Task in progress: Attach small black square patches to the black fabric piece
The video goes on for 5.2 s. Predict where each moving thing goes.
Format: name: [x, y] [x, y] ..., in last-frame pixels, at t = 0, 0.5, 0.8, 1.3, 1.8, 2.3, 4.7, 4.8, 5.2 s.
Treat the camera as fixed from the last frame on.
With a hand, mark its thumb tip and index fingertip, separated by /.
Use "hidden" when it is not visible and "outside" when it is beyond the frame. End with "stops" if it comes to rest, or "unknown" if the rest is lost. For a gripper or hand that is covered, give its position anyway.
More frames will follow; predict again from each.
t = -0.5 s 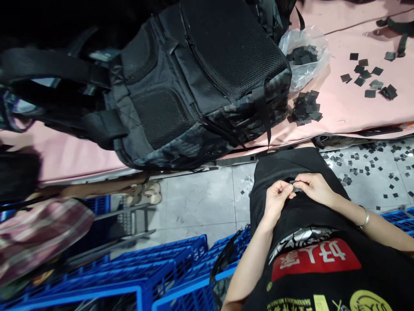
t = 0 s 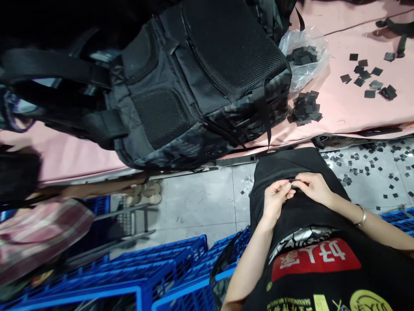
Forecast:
small black square patch: [292, 184] [291, 182] [290, 186] [289, 186] [284, 183] [278, 178] [282, 173] [285, 168] [287, 173]
red-handled scissors: hidden hidden hidden hidden hidden hidden [384, 132] [385, 136] [301, 175]
left hand: [292, 185]/[290, 183] [292, 183]/[290, 182] [289, 183]/[288, 187] [285, 182]/[282, 193] [286, 181]/[283, 185] [283, 178]/[280, 179] [284, 171]/[282, 174] [287, 169]/[285, 171] [291, 172]/[291, 173]
right hand: [293, 182]/[299, 190] [294, 185]/[296, 192] [292, 193]/[295, 194] [287, 190]/[293, 194] [289, 151]/[283, 145] [332, 141]/[326, 136] [397, 130]/[398, 117] [386, 137]/[385, 126] [316, 188]/[312, 188]

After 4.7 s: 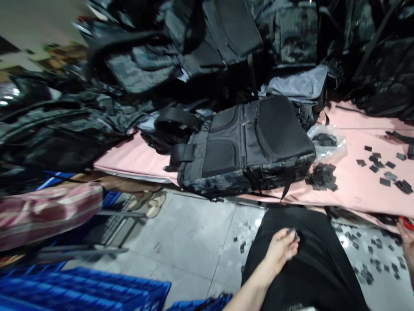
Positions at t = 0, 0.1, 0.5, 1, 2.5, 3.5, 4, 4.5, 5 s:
small black square patch: [293, 234] [297, 229] [299, 235] [303, 241] [304, 246] stops
red-handled scissors: [408, 224] [409, 230] [313, 243] [314, 254] [322, 261] stops
left hand: [296, 232]/[293, 235] [299, 231]/[297, 233] [303, 237]/[303, 237] [309, 246]/[308, 245] [311, 250]/[309, 251] [311, 250]/[309, 253] stops
right hand: outside [409, 231]/[407, 217] [328, 266]/[323, 265] [316, 252]/[319, 265] [319, 264]/[316, 262] [319, 265]/[316, 263] [319, 264]/[316, 262] stops

